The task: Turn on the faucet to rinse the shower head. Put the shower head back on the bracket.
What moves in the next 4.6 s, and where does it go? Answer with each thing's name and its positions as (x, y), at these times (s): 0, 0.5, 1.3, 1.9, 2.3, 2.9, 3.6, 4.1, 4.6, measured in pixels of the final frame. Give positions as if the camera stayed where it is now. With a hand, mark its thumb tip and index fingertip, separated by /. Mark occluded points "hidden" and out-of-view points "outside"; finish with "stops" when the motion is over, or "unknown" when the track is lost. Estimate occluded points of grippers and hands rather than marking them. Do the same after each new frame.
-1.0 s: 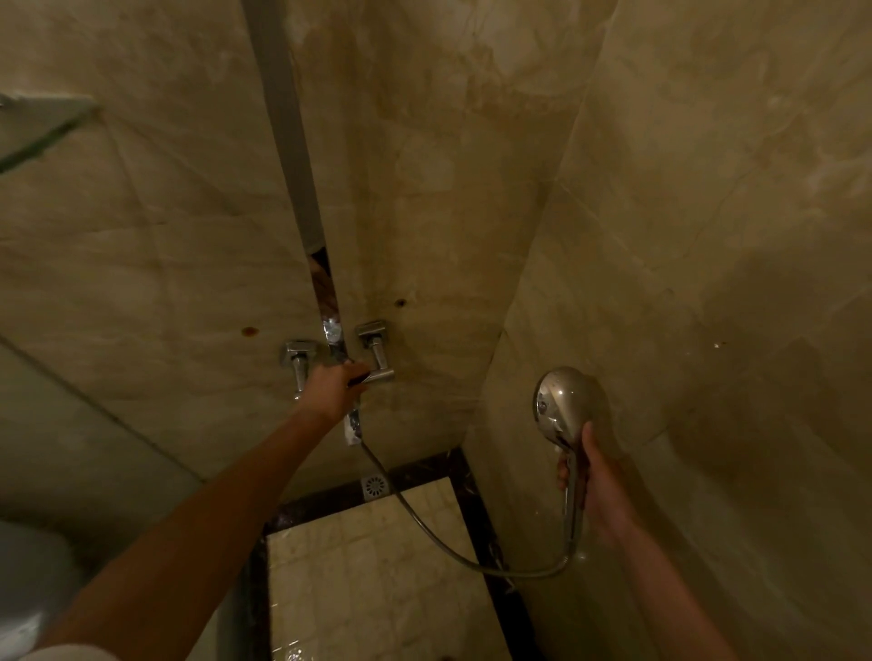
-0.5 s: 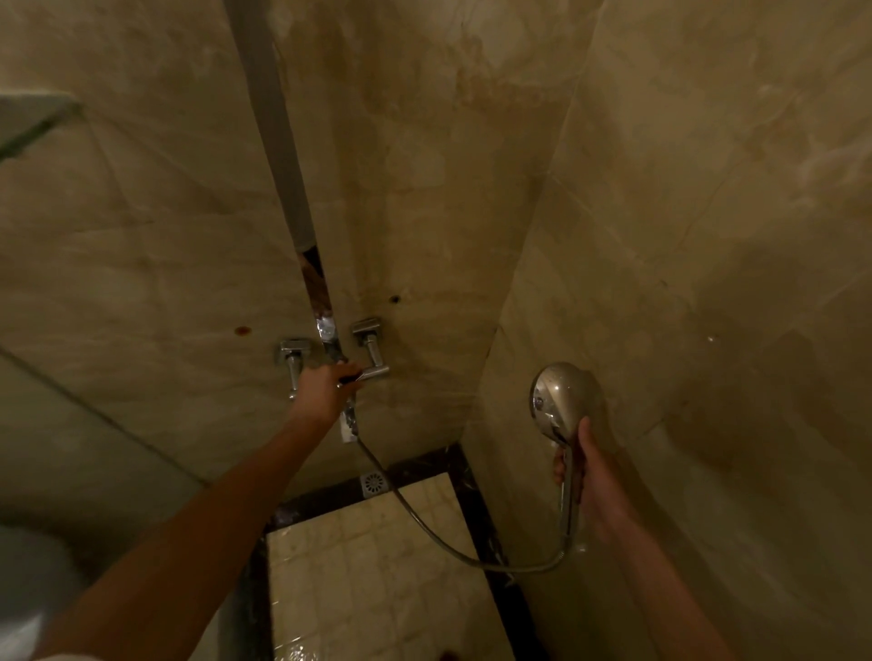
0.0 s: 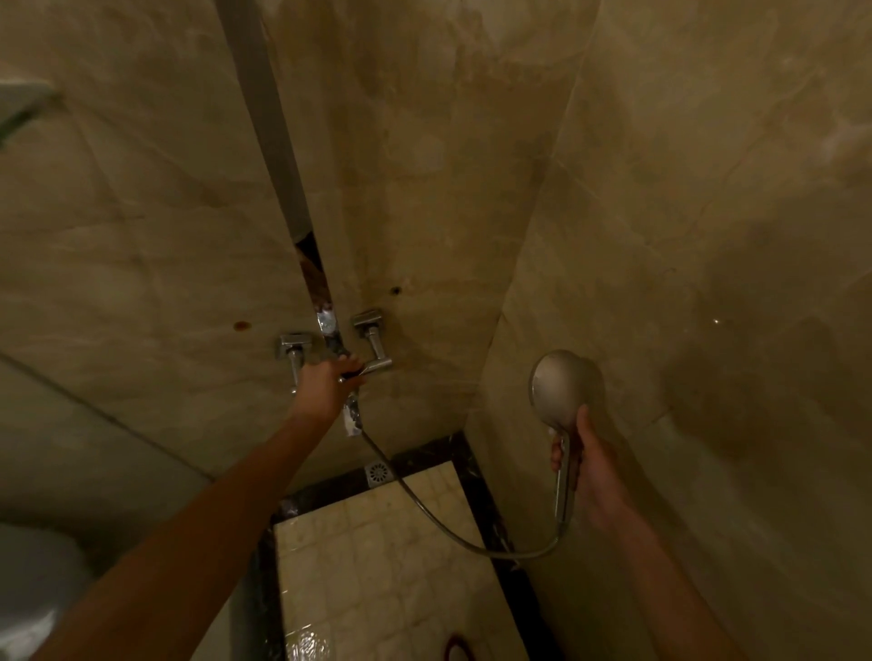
chrome handheld shower head: (563, 412) (546, 410) (570, 298) outside outside hidden hidden hidden hidden
left hand: (357, 382)/(357, 362) (367, 384)/(369, 377) (301, 276)/(308, 288) outside outside outside outside outside outside
right hand: (577, 408)/(543, 439) (563, 410)/(534, 444) (556, 327)/(558, 338) outside/(547, 13) outside unknown

